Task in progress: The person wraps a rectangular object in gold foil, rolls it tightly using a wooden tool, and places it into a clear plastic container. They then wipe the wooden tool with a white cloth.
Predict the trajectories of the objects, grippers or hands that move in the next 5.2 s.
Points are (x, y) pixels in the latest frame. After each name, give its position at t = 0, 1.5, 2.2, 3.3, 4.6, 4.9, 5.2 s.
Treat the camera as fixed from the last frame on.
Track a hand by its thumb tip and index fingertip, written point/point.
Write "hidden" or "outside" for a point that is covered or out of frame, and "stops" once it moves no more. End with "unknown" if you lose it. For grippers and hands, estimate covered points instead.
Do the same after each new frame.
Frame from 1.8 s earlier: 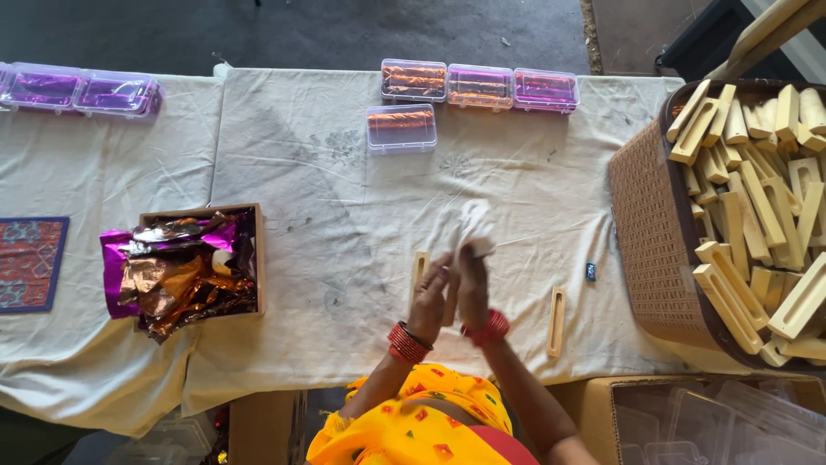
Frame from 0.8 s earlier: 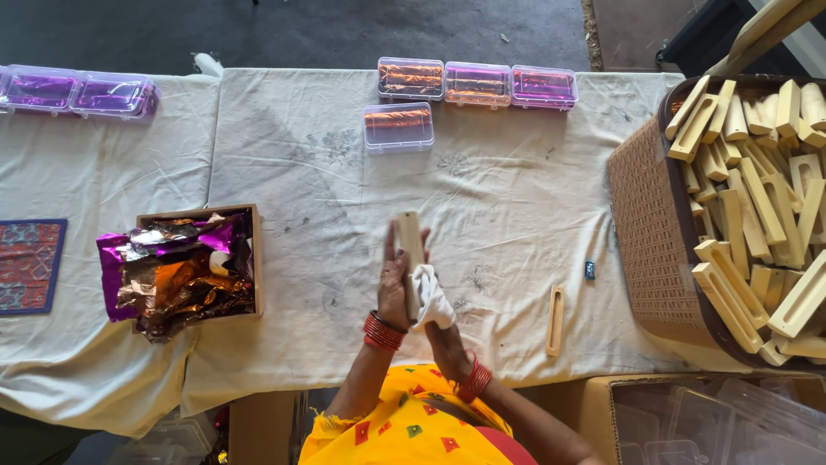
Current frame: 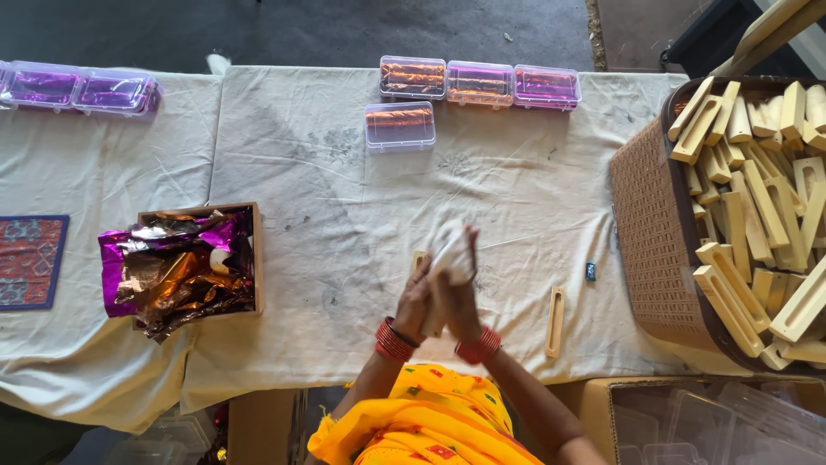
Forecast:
white cloth: (452, 251) (503, 218) (514, 220) (432, 307) (425, 320) (483, 241) (437, 287)
slotted wooden block: (439, 284) (467, 285) (470, 295) (428, 270) (418, 273) (449, 307) (426, 273)
left hand: (429, 270)/(436, 244) (440, 267)/(472, 252) (475, 289)/(477, 257) (425, 258)/(413, 227) (422, 257)/(414, 222) (452, 280)/(453, 243) (430, 255)/(427, 223)
right hand: (456, 271)/(464, 249) (484, 241)/(476, 240) (486, 253)/(493, 235) (455, 284)/(455, 265) (451, 279)/(463, 250) (455, 276)/(464, 248) (445, 273)/(458, 245)

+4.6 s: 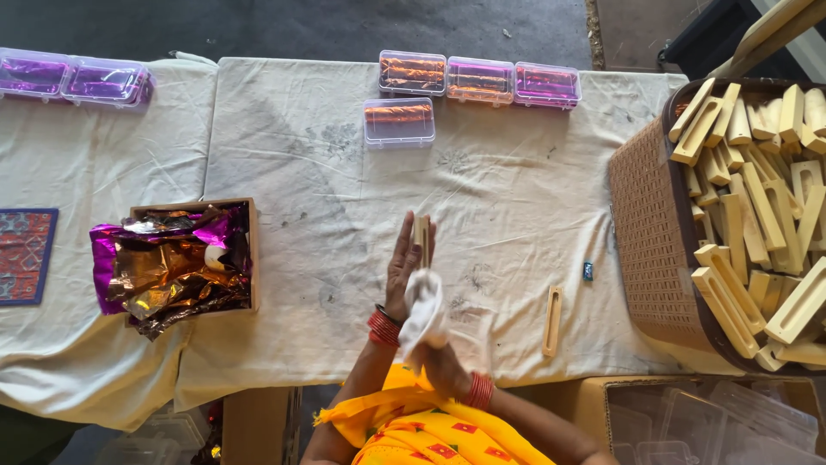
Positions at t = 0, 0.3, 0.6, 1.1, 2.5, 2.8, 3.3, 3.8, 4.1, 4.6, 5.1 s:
white cloth: (423, 313) (482, 234) (436, 279) (480, 227) (478, 290) (458, 290) (466, 276) (451, 255) (429, 280) (466, 242) (453, 251)
slotted wooden block: (421, 266) (452, 299) (429, 264) (446, 286) (354, 260) stops
slotted wooden block: (416, 283) (416, 283) (416, 283) (416, 283) (416, 283) (421, 276) (420, 276) (448, 279) (437, 257) (453, 281) (448, 278)
left hand: (422, 250)/(414, 214) (452, 273)/(453, 235) (430, 248)/(427, 215) (450, 262)/(453, 231) (378, 254)/(363, 236) (421, 281)/(408, 253) (418, 266)/(420, 260) (434, 257)/(451, 260) (422, 245)/(436, 240) (444, 255)/(454, 241) (431, 249)/(442, 233)
right hand: (450, 271)/(462, 243) (453, 268)/(463, 241) (444, 266)/(458, 237) (454, 258)/(468, 234) (483, 303)/(483, 295) (452, 314)/(464, 289) (460, 291)/(460, 274) (460, 265)/(452, 254) (439, 289)/(442, 266) (467, 257)/(468, 237) (462, 263)/(456, 242)

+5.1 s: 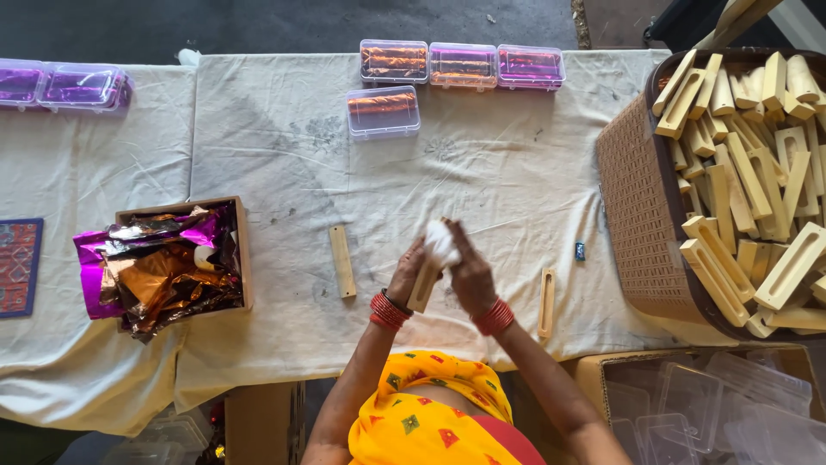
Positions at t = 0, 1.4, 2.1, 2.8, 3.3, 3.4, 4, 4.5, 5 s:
white cloth: (440, 243) (446, 245) (444, 249) (451, 234) (445, 244) (458, 233) (426, 269) (462, 245) (451, 238)
slotted wooden block: (427, 273) (427, 267) (426, 264) (431, 271) (429, 281) (425, 280) (427, 265) (417, 253) (434, 261)
right hand: (450, 254)/(442, 234) (449, 249)/(443, 239) (450, 256)/(439, 243) (458, 252)/(445, 232) (450, 258)/(442, 236) (456, 250)/(454, 227) (434, 274)/(433, 251) (456, 254)/(460, 238) (443, 259)/(445, 239)

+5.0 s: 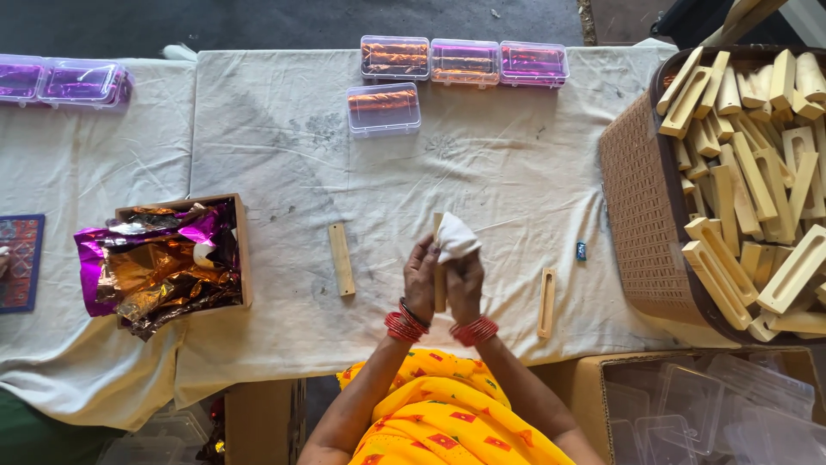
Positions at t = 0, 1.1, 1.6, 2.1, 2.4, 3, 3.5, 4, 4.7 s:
white cloth: (456, 238) (420, 279) (451, 225) (453, 229) (423, 268) (427, 248) (444, 225) (417, 279) (428, 258)
slotted wooden block: (439, 262) (421, 255) (439, 271) (440, 273) (422, 251) (424, 254) (436, 262) (419, 256) (423, 253)
left hand: (433, 250)/(436, 231) (395, 241)/(423, 225) (415, 248)/(448, 239) (422, 255)/(452, 252) (412, 241)/(433, 223) (411, 239)/(426, 220) (421, 246)/(439, 231) (404, 238)/(415, 221) (408, 235)/(424, 224)
right hand: (447, 260)/(450, 239) (424, 293)/(421, 278) (447, 248)/(445, 241) (450, 251)/(445, 243) (432, 281)/(436, 260) (433, 270)/(433, 260) (436, 254)/(434, 242) (423, 298)/(416, 282) (434, 274)/(431, 263)

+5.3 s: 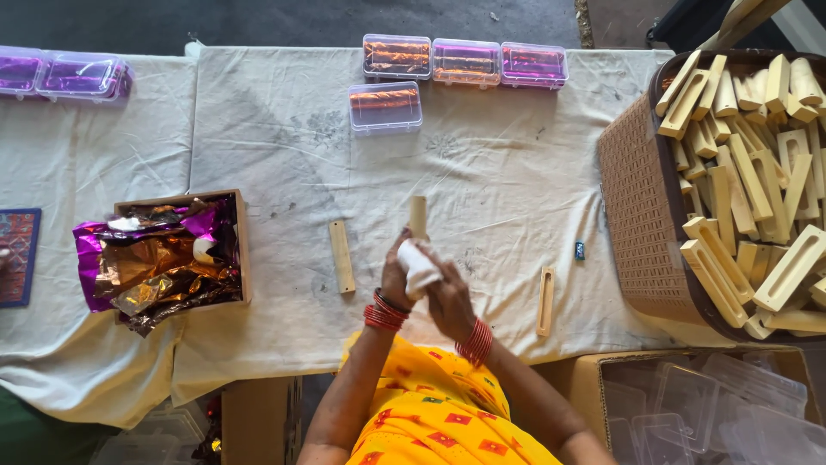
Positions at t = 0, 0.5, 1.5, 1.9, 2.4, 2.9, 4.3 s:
white cloth: (417, 267) (407, 283) (430, 246) (409, 281) (418, 273) (444, 229) (434, 246)
slotted wooden block: (417, 247) (412, 248) (428, 262) (417, 249) (413, 247) (432, 262) (422, 265)
left hand: (401, 236)/(420, 233) (373, 234)/(416, 227) (389, 241)/(433, 240) (372, 238)/(423, 230) (402, 242)/(414, 225) (420, 245)/(432, 229) (417, 247)/(425, 230)
right hand: (425, 279)/(417, 267) (417, 296)/(410, 281) (431, 266)/(433, 247) (416, 289)/(416, 261) (430, 290)/(426, 271) (443, 261)/(439, 243) (441, 276)/(432, 253)

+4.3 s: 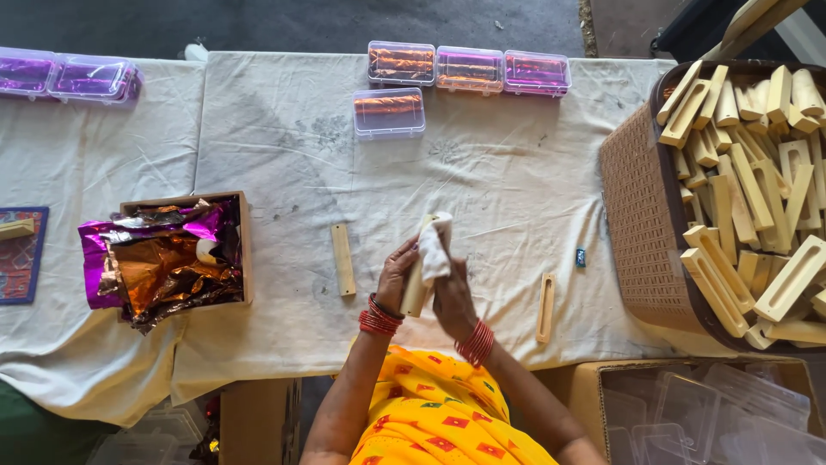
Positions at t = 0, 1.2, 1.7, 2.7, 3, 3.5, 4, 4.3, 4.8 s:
white cloth: (434, 248) (407, 278) (409, 274) (437, 240) (410, 294) (435, 248) (452, 233) (415, 292) (428, 256)
slotted wooden block: (421, 267) (409, 254) (410, 259) (423, 268) (397, 255) (418, 263) (425, 274) (405, 259) (414, 264)
left hand: (417, 249)/(425, 233) (400, 242)/(407, 228) (401, 244)/(408, 229) (413, 250)/(422, 237) (386, 239)/(398, 228) (408, 244)/(422, 233) (415, 250)/(430, 243) (396, 242)/(409, 231) (406, 246)/(416, 233)
right hand: (440, 278)/(431, 255) (421, 294)/(411, 280) (419, 296)/(408, 278) (434, 277)/(428, 257) (428, 279)/(424, 260) (441, 277)/(431, 260) (447, 266)/(442, 255) (428, 303)/(417, 281) (435, 287)/(427, 277)

